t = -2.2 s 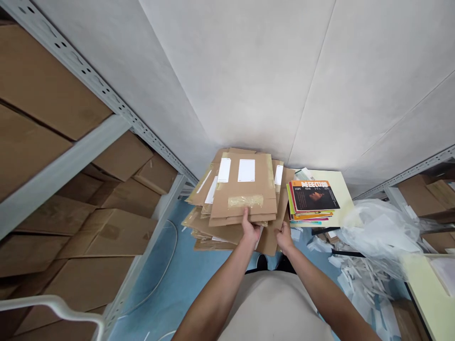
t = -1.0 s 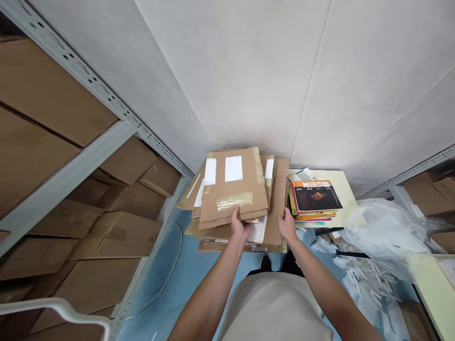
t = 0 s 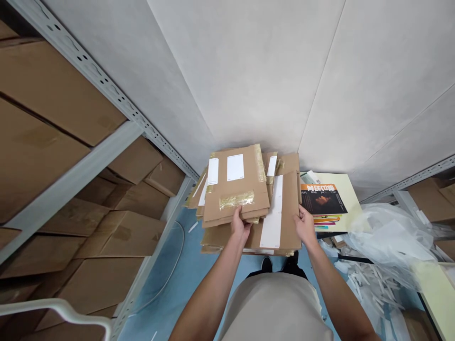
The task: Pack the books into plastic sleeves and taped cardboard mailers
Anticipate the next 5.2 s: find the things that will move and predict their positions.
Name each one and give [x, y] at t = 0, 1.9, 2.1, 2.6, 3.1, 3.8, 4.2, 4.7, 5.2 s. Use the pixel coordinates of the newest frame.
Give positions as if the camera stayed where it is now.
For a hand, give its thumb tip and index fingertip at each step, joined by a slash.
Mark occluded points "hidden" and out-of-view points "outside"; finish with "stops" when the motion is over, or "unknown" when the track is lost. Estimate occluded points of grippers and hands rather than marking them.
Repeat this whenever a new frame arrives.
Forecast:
bunch of flattened cardboard boxes: [232, 186] [240, 187] [244, 183] [244, 183] [244, 183] [244, 183] hidden hidden hidden
cardboard box with white labels: [277, 208] [327, 222] [327, 221] [315, 220] [341, 226] outside outside outside outside
left hand: [241, 207]/[242, 207] [264, 223]/[258, 222] [279, 240]/[271, 231] [279, 234]/[274, 230] [318, 251]/[314, 243] outside outside outside outside
right hand: [291, 213]/[289, 203] [373, 238]/[367, 223] [376, 240]/[373, 226] [319, 233]/[315, 213] [345, 208]/[330, 191] outside outside outside outside

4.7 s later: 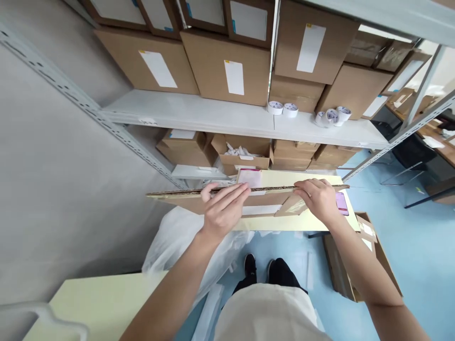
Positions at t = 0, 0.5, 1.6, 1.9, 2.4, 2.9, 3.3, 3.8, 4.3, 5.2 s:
cardboard box with white labels: [252, 202] [263, 193] [273, 182] [277, 179] [278, 178] [276, 171] [271, 174] [268, 176] [273, 186] [264, 187]
left hand: [242, 193]/[252, 193] [247, 191]/[258, 188] [269, 202]/[281, 206] [284, 196]/[293, 192] [232, 178]/[233, 186] [235, 165]/[231, 167] [239, 189]/[237, 182] [238, 171]/[227, 165] [242, 173]/[239, 171] [235, 174]/[233, 173]
right hand: [296, 186]/[294, 186] [295, 180]/[291, 180] [300, 153]/[299, 155] [295, 153]/[292, 155] [304, 161]/[315, 140] [317, 167]/[312, 164] [319, 184]/[306, 185] [298, 160]/[309, 144] [303, 179]/[306, 171] [293, 181]/[296, 172]

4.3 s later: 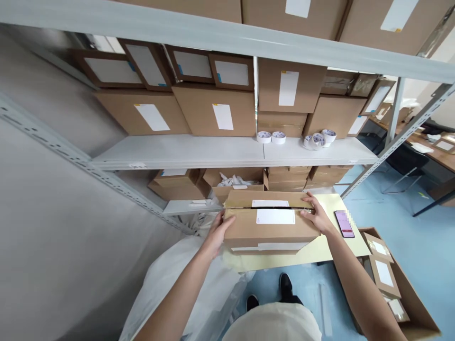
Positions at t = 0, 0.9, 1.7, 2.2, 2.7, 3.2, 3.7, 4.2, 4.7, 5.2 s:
blue and orange tape dispenser: [312, 220] [312, 220] [312, 220] [312, 220] [310, 216] [321, 200] [297, 199] [293, 202] stops
left hand: [233, 214]/[231, 209] [226, 214]/[225, 211] [258, 223]/[247, 205] [297, 221]/[285, 198] [288, 222]/[274, 198] [283, 229]/[278, 205] [293, 238]/[287, 211] [277, 199]/[275, 203] [276, 205]/[273, 205] [228, 223]/[224, 227]
right hand: [298, 210]/[301, 199] [290, 211]/[292, 199] [295, 214]/[294, 204] [306, 217]/[303, 209] [302, 223]/[305, 211] [326, 209]/[325, 196] [299, 188]/[299, 195] [292, 194]/[293, 198] [291, 195]/[292, 199] [291, 196]/[294, 202]

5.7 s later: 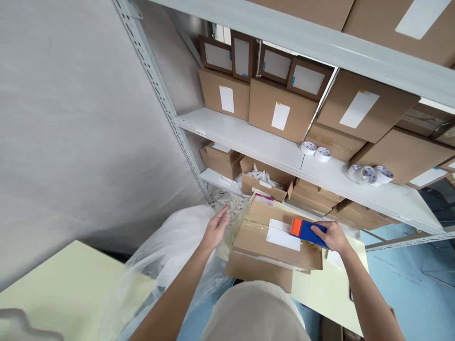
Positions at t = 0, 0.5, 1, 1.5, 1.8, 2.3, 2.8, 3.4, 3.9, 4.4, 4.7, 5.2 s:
cardboard box with white labels: [274, 242] [275, 243] [276, 246] [280, 245] [280, 242] [289, 236] [286, 237] [295, 238] [293, 240] [277, 239] [282, 249] [284, 257]
blue and orange tape dispenser: [309, 232] [309, 233] [318, 236] [360, 244] [361, 247] [374, 249] [362, 262] [351, 273] [362, 280] [355, 306] stops
left hand: [230, 213]/[231, 207] [252, 231]/[244, 205] [260, 249]/[255, 211] [259, 249]/[252, 210] [277, 250]/[269, 215] [321, 267]/[319, 230] [321, 265]/[320, 246] [318, 246]/[323, 227] [299, 238]/[293, 220] [246, 243]/[246, 234] [239, 232]/[245, 213] [267, 230]/[264, 220]
right hand: [311, 226]/[310, 231] [312, 226]/[310, 232] [309, 227]/[310, 235] [336, 233]/[335, 240] [338, 240]/[333, 245] [345, 247]/[346, 252] unknown

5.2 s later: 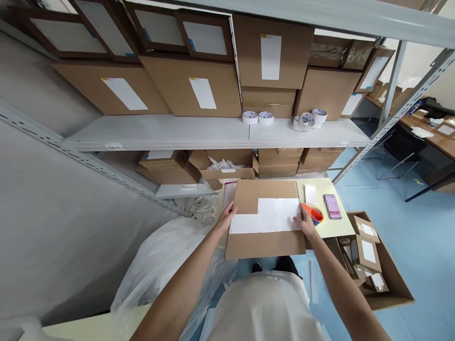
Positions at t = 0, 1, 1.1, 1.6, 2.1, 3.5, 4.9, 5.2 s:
cardboard box with white labels: [266, 218] [269, 210] [269, 210] [268, 204] [268, 211] [276, 197] stops
left hand: [239, 205]/[236, 200] [219, 218]/[218, 214] [217, 207]/[214, 202] [220, 192]/[217, 183] [233, 234]/[233, 203] [251, 225]/[235, 193] [236, 207]/[227, 204] [230, 205]/[228, 205]
right hand: [294, 216]/[297, 202] [319, 227]/[318, 221] [323, 217]/[323, 212] [320, 199]/[320, 194] [303, 235]/[305, 211] [290, 184]/[297, 169] [239, 238]/[232, 220] [239, 238]/[232, 219]

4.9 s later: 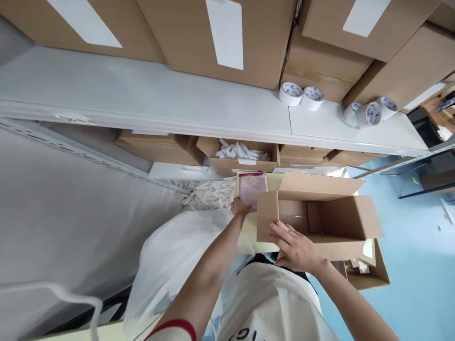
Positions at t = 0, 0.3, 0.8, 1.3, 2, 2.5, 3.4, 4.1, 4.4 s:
cardboard box with white labels: [318, 218] [319, 217] [324, 221] [329, 223] [315, 215] [311, 212] [318, 211] [309, 211] [312, 211]
pink book in a translucent sleeve: [252, 189] [253, 190] [213, 196] [261, 217] [334, 217] [323, 219] [323, 219] hidden hidden
left hand: [255, 205]/[244, 199] [250, 203]/[246, 201] [205, 215]/[199, 213] [251, 240]/[230, 223] [316, 216]/[315, 207] unknown
right hand: [278, 263]/[268, 238] [279, 263]/[268, 238] [275, 251]/[265, 230] [295, 238]/[289, 221] [337, 232]/[353, 209] [360, 218]/[363, 206] [358, 227]/[347, 222] [357, 192]/[341, 188] [346, 201]/[339, 199]

